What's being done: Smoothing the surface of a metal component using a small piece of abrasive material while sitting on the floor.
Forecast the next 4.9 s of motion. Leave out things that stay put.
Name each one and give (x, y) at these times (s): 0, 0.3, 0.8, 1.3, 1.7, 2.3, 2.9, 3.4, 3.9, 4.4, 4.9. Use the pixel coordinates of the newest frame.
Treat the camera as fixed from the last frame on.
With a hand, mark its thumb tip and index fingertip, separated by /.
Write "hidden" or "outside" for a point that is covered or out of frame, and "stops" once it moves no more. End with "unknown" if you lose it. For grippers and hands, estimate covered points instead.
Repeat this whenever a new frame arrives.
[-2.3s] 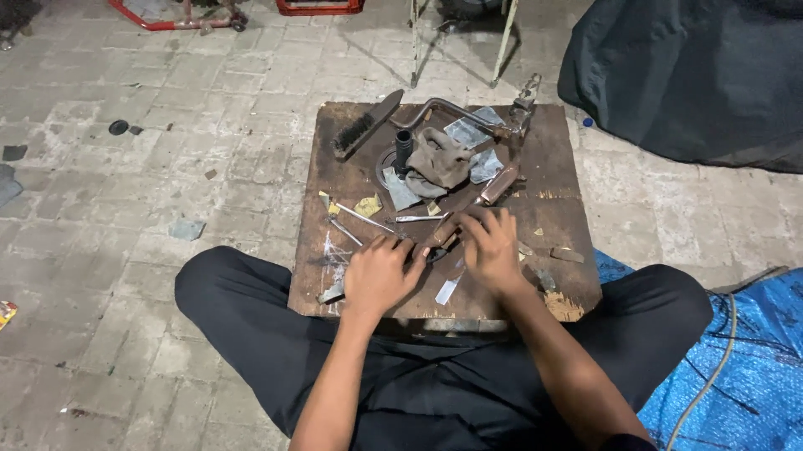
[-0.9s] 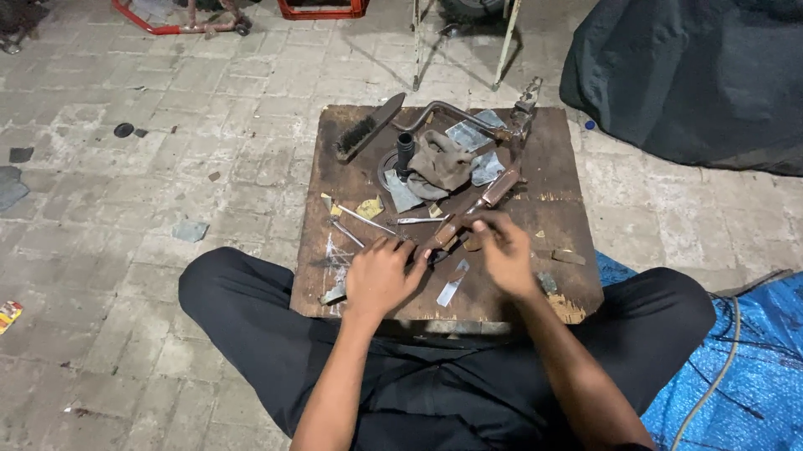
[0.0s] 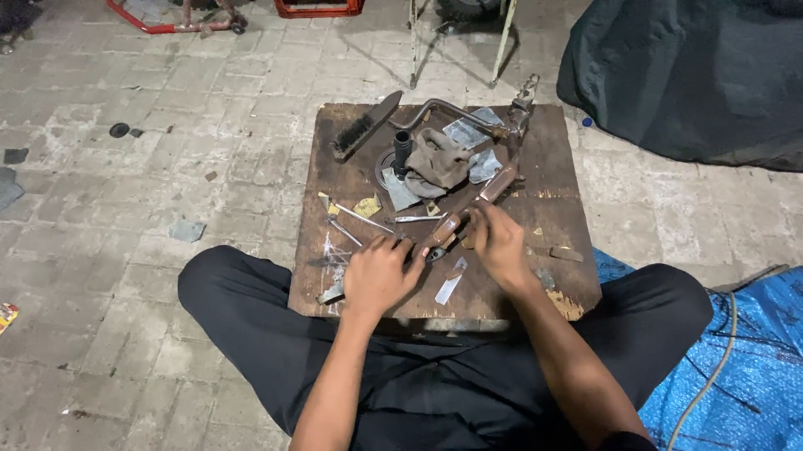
right hand: (479, 210)/(472, 205) (471, 217)/(461, 215) (478, 211)/(474, 208) (469, 222)/(462, 224) (478, 213)/(476, 221) (478, 215)/(470, 216) (455, 244)/(443, 243) (465, 226)/(468, 236) (448, 249)/(449, 257) (460, 233)/(457, 236) (475, 217)/(475, 209)

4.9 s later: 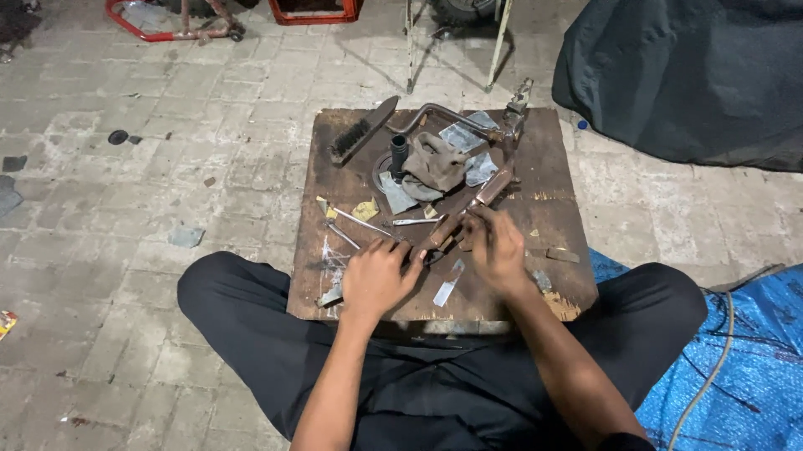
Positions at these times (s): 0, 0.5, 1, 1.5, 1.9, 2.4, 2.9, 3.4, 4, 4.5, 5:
small dark piece of sandpaper: (469, 214) (449, 227) (451, 226) (453, 224) (454, 223) (435, 243) (457, 223) (444, 232) (448, 230) (444, 234) (451, 229)
right hand: (473, 220)/(473, 212) (457, 238)/(445, 233) (460, 237)/(447, 229) (453, 255)/(441, 239) (466, 229)/(451, 223) (449, 247)/(430, 244) (463, 229)/(447, 227) (454, 239)/(439, 236) (457, 237)/(441, 235) (453, 245)/(438, 238) (458, 237)/(448, 229)

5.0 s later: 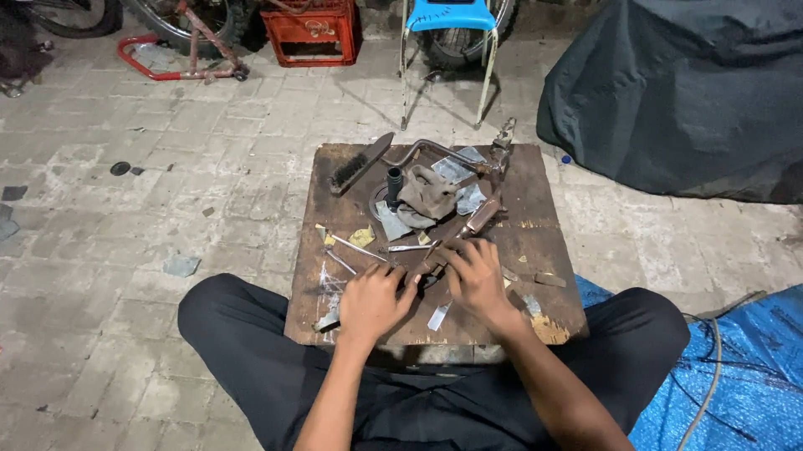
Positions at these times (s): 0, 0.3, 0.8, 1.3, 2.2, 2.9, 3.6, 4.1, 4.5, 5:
small dark piece of sandpaper: (442, 252) (435, 256) (433, 259) (431, 263) hidden hidden hidden hidden (439, 259) (481, 234)
right hand: (449, 260)/(439, 252) (432, 271)/(431, 258) (442, 259)/(437, 256) (430, 270)/(422, 267) (431, 303)/(421, 267) (443, 264)/(436, 258) (442, 267)/(440, 265) (448, 250)/(444, 249) (438, 263)/(432, 269) (478, 234)/(475, 240)

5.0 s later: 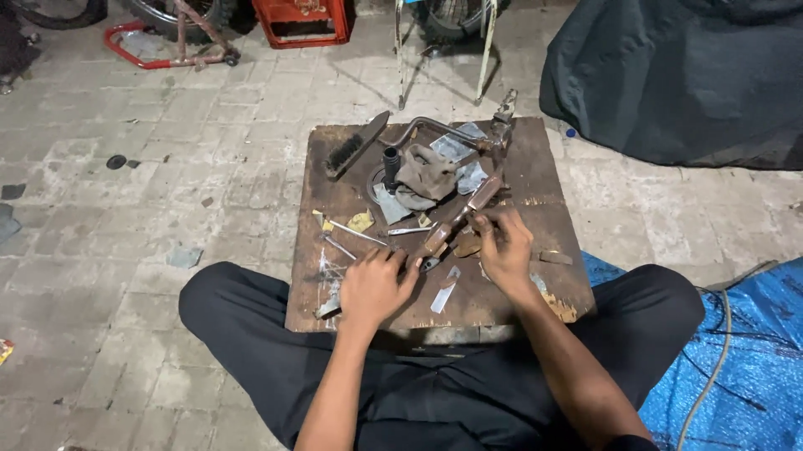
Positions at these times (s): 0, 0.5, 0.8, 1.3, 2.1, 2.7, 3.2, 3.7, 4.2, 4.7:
small dark piece of sandpaper: (483, 215) (462, 227) (458, 237) (452, 234) (463, 227) (463, 226) (454, 235) (449, 235) (453, 233) (449, 243)
right hand: (480, 216)/(478, 222) (459, 224)/(457, 228) (447, 240)/(452, 229) (449, 241)/(448, 236) (462, 229)/(463, 223) (456, 229)/(456, 225) (446, 237)/(446, 232) (443, 240)/(443, 235) (447, 237)/(448, 236) (440, 246)/(442, 244)

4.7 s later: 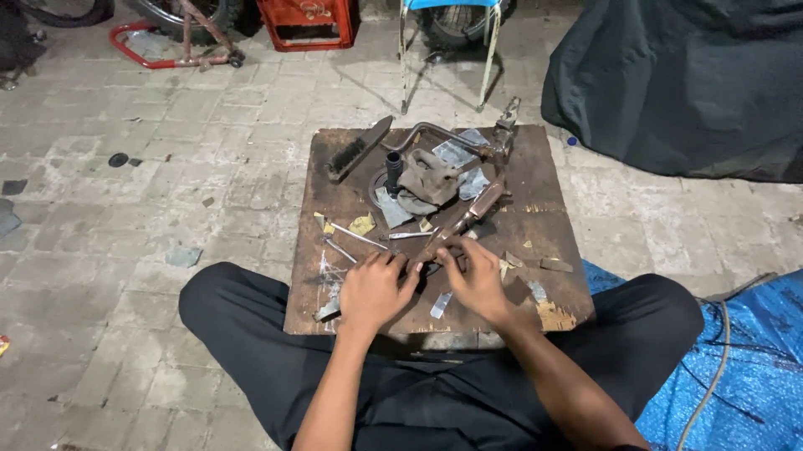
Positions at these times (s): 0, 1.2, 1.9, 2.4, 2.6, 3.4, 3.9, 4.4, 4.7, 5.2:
small dark piece of sandpaper: (449, 247) (454, 238) (438, 254) (450, 241) (445, 249) (446, 246) (454, 233) (433, 255) stops
right hand: (441, 250)/(443, 248) (451, 241)/(449, 238) (438, 257)/(434, 251) (446, 243)/(446, 238) (442, 253)/(441, 246) (443, 250)/(444, 245) (453, 238)/(452, 236) (433, 261)/(431, 256) (437, 256)/(434, 252) (441, 264)/(424, 255)

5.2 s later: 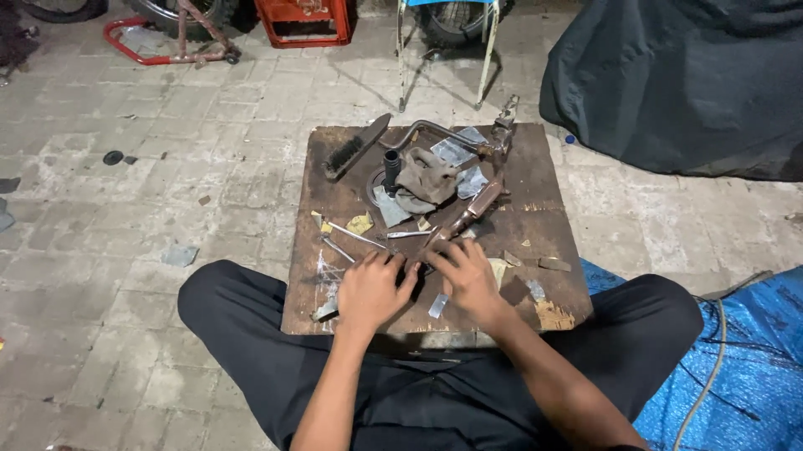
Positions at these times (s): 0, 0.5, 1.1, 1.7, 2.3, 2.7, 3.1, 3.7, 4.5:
small dark piece of sandpaper: (430, 253) (449, 231) (450, 228) (446, 234) (441, 240) hidden hidden hidden (508, 251)
right hand: (440, 263)/(424, 253) (461, 239)/(442, 235) (459, 239)/(442, 233) (473, 227)/(464, 224) (440, 251)/(438, 240) (447, 248)/(438, 242) (459, 238)/(449, 228) (454, 244)/(444, 231) (480, 248)/(482, 237)

